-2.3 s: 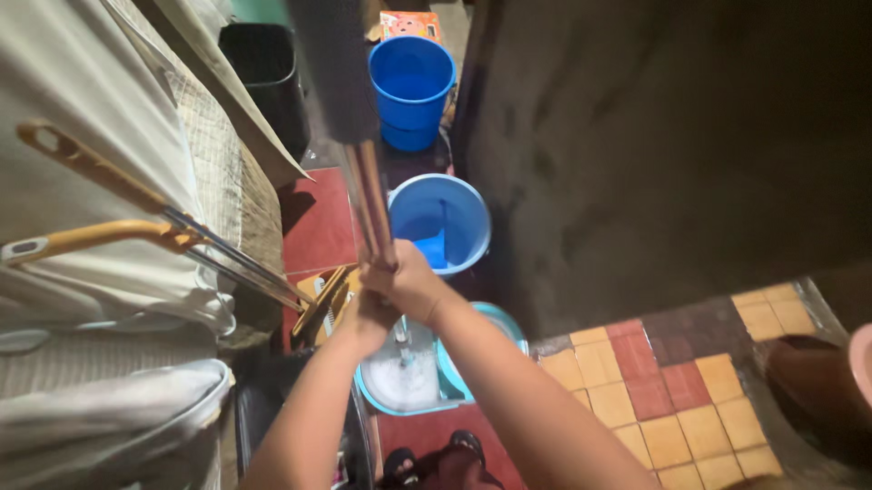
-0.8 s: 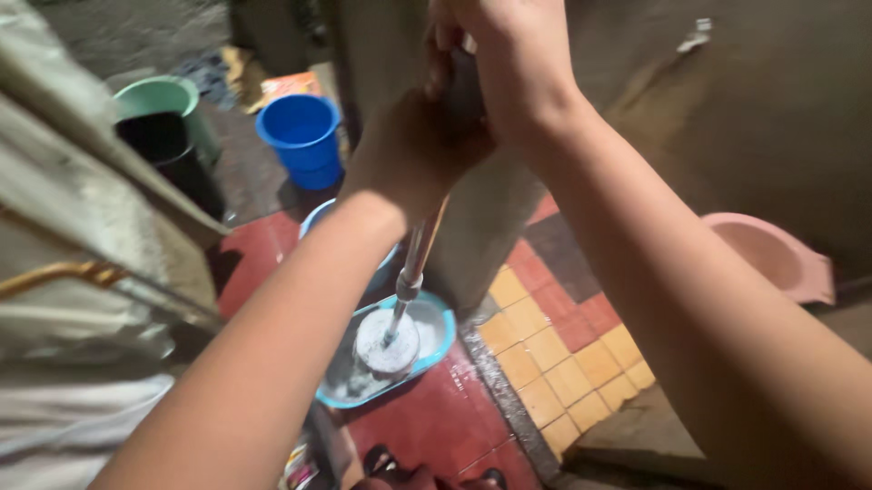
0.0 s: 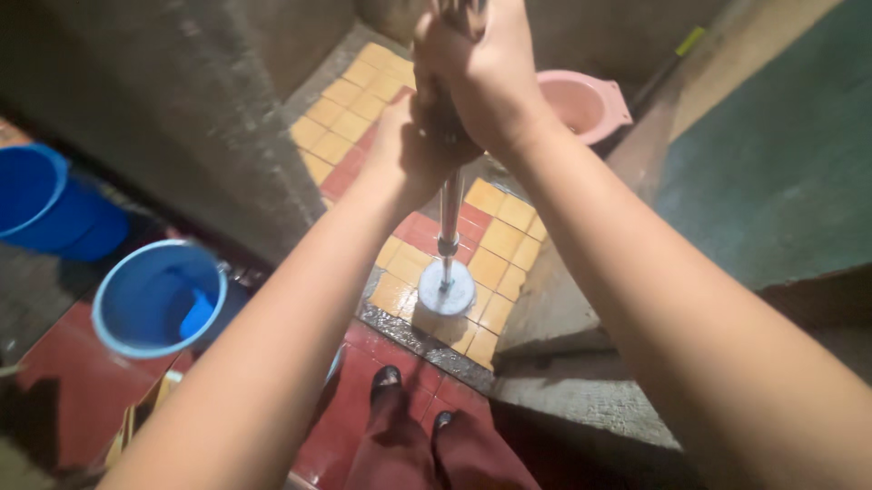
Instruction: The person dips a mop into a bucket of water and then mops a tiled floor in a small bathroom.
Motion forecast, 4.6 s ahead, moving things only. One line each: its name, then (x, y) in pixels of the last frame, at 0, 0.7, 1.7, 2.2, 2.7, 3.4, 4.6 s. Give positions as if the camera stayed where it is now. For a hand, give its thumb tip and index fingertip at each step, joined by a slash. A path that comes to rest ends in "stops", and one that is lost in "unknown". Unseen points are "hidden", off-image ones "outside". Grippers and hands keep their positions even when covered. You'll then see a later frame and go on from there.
spin mop with metal handle: (451, 197) (503, 144) (574, 167) (556, 165) (628, 136) (639, 89) (664, 93)
left hand: (484, 140)/(467, 125) (478, 212)/(476, 201) (547, 215)/(544, 212) (507, 196)/(507, 186) (578, 173)/(580, 164) (628, 117)/(637, 102) (642, 116)/(657, 101)
right hand: (429, 37)/(433, 57) (458, 152)/(472, 161) (541, 168)/(539, 173) (517, 152)/(519, 162) (595, 121)/(600, 129) (671, 57)/(671, 63) (698, 68)/(699, 73)

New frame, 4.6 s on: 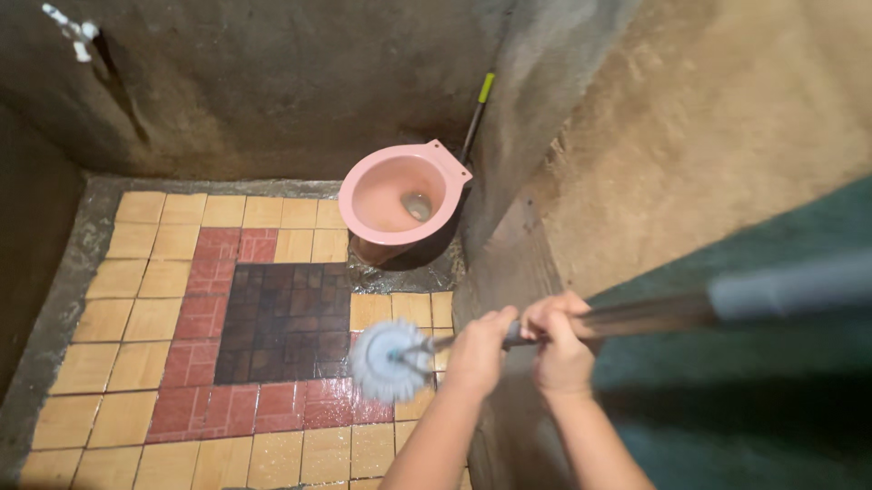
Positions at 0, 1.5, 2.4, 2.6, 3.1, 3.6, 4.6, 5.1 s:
spin mop with metal handle: (515, 333) (314, 287) (222, 311) (223, 283) (263, 260) (207, 296) (93, 244) (153, 217)
left hand: (500, 349)/(509, 326) (320, 303)/(319, 285) (166, 356)/(164, 325) (169, 346)/(166, 321) (271, 273)/(280, 272) (211, 308)/(214, 297) (134, 260)/(118, 257) (180, 235)/(172, 234)
right hand: (544, 312)/(549, 322) (327, 250)/(331, 258) (171, 314)/(165, 321) (172, 292)/(164, 298) (302, 172)/(305, 183) (230, 224)/(238, 240) (71, 180)/(84, 196) (146, 164)/(159, 180)

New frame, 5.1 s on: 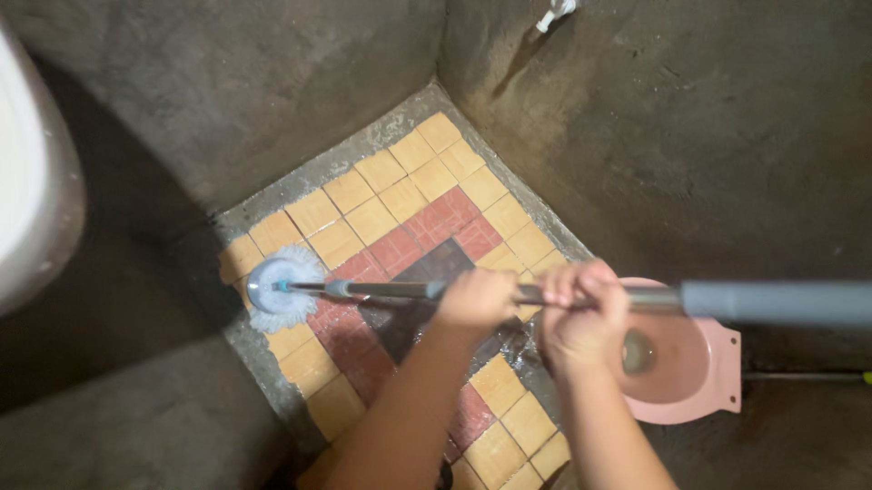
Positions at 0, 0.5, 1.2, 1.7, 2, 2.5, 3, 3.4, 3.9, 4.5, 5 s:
spin mop with metal handle: (529, 294) (435, 192) (444, 83) (499, 25) (416, 81) (423, 27) outside (308, 58) outside (375, 45) (374, 10)
left hand: (519, 306)/(510, 296) (441, 193)/(426, 196) (433, 110)/(434, 99) (483, 62)/(489, 38) (417, 106)/(410, 91) (419, 59)/(413, 51) (409, 39)/(413, 25) (308, 90)/(306, 76) outside/(453, 4) (371, 63)/(374, 65) (372, 38)/(369, 30)
right hand: (596, 282)/(587, 297) (486, 146)/(485, 164) (483, 14)/(486, 31) outside (445, 32)/(449, 38) outside outside (332, 9)/(331, 13) outside outside/(403, 3) outside

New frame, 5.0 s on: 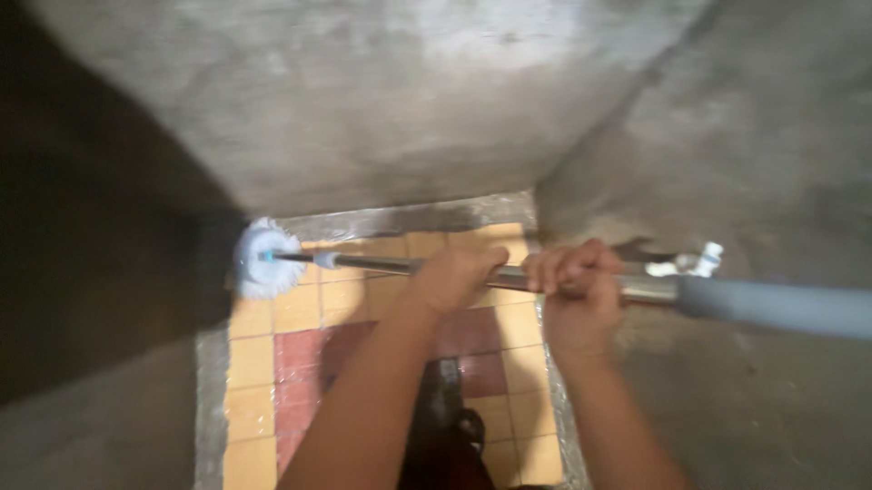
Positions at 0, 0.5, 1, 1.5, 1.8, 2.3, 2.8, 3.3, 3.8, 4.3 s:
spin mop with metal handle: (510, 278) (733, 288) (807, 312) (732, 327) (753, 327) outside outside (652, 372) (689, 385) outside
left hand: (495, 269)/(496, 265) (697, 289)/(711, 266) (755, 308)/(781, 281) (684, 327)/(705, 306) (700, 319)/(717, 305) (826, 330)/(858, 314) (853, 387)/(866, 352) (616, 365)/(624, 343) (650, 373)/(663, 359) outside
right hand: (580, 269)/(574, 277) outside/(863, 299) outside (854, 339)/(844, 345) outside outside outside (755, 389)/(746, 390) (820, 401)/(814, 417) outside

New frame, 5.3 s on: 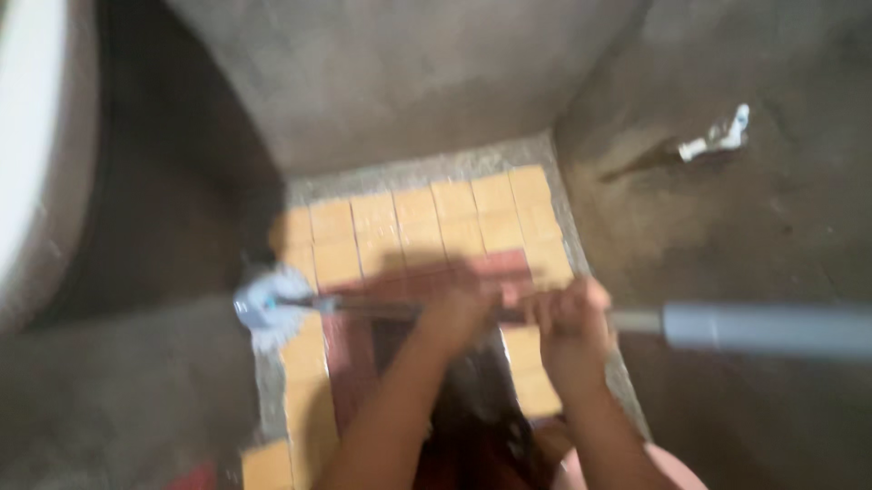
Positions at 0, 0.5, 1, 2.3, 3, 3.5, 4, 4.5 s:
spin mop with metal handle: (510, 314) (699, 312) (804, 341) (857, 322) outside (703, 329) outside outside
left hand: (489, 312)/(489, 308) (679, 309)/(667, 300) (777, 334)/(779, 312) (814, 325)/(806, 303) (833, 420)/(839, 404) (663, 316)/(672, 319) outside outside
right hand: (586, 307)/(567, 328) (827, 290)/(816, 303) outside outside outside (769, 381)/(764, 383) outside outside

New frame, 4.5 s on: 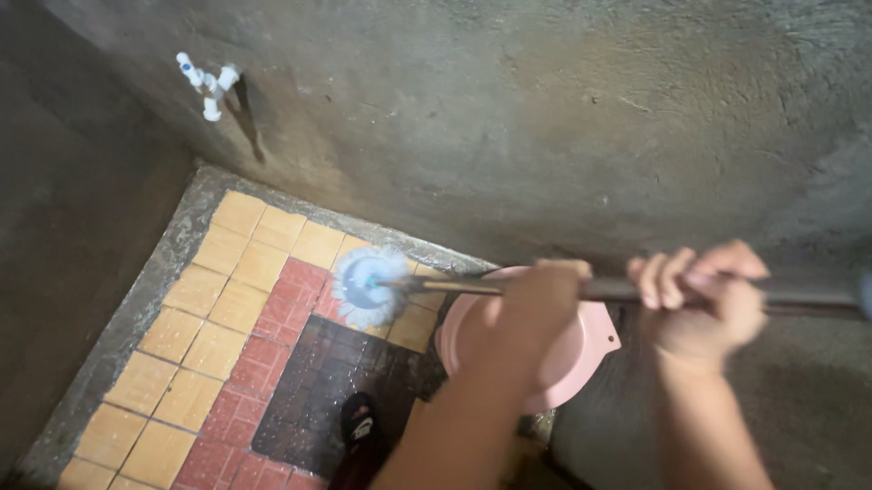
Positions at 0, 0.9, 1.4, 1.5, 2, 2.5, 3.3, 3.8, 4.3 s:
spin mop with metal handle: (606, 290) (524, 310) (593, 315) (554, 303) (435, 273) (642, 356) (531, 325) (380, 265) (645, 323)
left hand: (577, 286)/(583, 282) (507, 296)/(508, 299) (573, 305)/(575, 302) (534, 292)/(538, 289) (429, 264)/(427, 265) (617, 346)/(620, 340) (505, 314)/(507, 313) (356, 273)/(371, 264) (603, 320)/(603, 314)
right hand: (713, 272)/(695, 289) (615, 311)/(601, 316) (698, 318)/(681, 328) (636, 306)/(627, 317) (475, 289)/(479, 287) (777, 392)/(759, 399) (601, 334)/(598, 338) (416, 280)/(414, 275) (768, 341)/(757, 343)

